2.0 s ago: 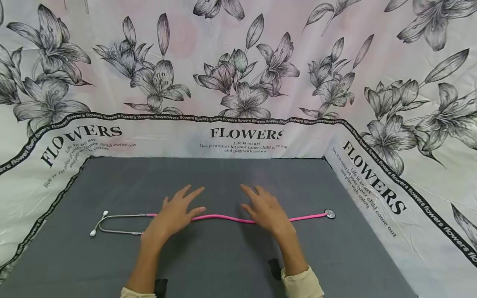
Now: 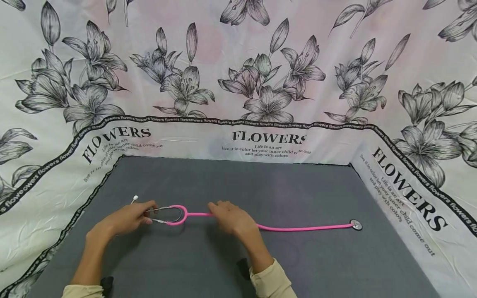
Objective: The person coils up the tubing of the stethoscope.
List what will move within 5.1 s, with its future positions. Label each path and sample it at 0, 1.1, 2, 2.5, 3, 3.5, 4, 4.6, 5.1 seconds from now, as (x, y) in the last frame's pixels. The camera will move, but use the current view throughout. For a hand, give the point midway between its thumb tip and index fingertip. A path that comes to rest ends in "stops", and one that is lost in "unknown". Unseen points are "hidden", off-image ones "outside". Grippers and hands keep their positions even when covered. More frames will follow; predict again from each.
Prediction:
pink stethoscope: (227, 217) (281, 145) (257, 169) (254, 164) (256, 162) (257, 164) (252, 160) (240, 155) (254, 167)
left hand: (164, 217) (231, 151) (248, 161) (251, 163) (249, 168) (257, 170) (246, 152) (235, 147) (251, 161)
right hand: (221, 217) (290, 147) (256, 165) (253, 158) (265, 155) (262, 157) (252, 165) (244, 178) (261, 163)

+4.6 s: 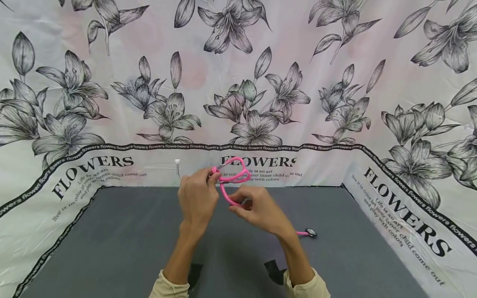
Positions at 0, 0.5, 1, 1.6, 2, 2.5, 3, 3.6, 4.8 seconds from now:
pink stethoscope: (227, 180) (243, 193) (248, 194) (252, 202) (247, 196) (235, 177) (227, 175) (250, 197) (253, 200)
left hand: (222, 172) (239, 186) (247, 198) (254, 203) (248, 194) (234, 178) (228, 176) (252, 192) (258, 202)
right hand: (232, 206) (250, 188) (253, 190) (262, 188) (260, 187) (244, 196) (239, 209) (258, 192) (263, 189)

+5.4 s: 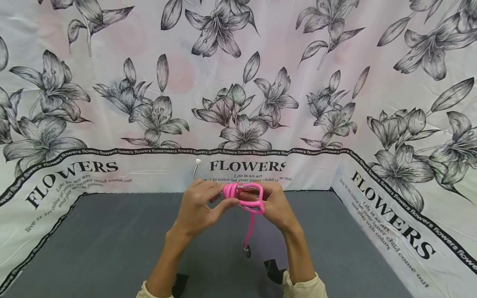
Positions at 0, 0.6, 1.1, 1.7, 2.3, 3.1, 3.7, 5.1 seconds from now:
pink stethoscope: (233, 192) (226, 184) (215, 177) (226, 184) (249, 212) (243, 205) (242, 208) (210, 174)
left hand: (238, 196) (229, 190) (219, 186) (228, 185) (253, 219) (245, 215) (243, 219) (215, 184)
right hand: (244, 194) (234, 193) (225, 200) (250, 192) (266, 191) (256, 203) (253, 196) (225, 200)

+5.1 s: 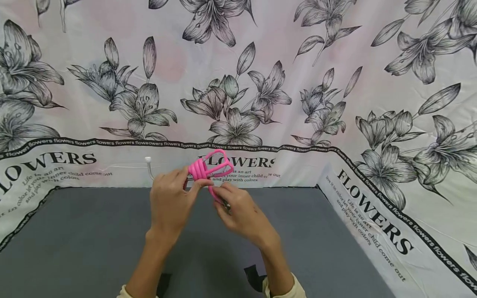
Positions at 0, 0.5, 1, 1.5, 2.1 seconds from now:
pink stethoscope: (201, 171) (217, 184) (225, 184) (211, 177) (230, 190)
left hand: (206, 181) (218, 190) (226, 193) (213, 187) (230, 196)
right hand: (216, 198) (228, 186) (242, 175) (238, 170) (242, 178)

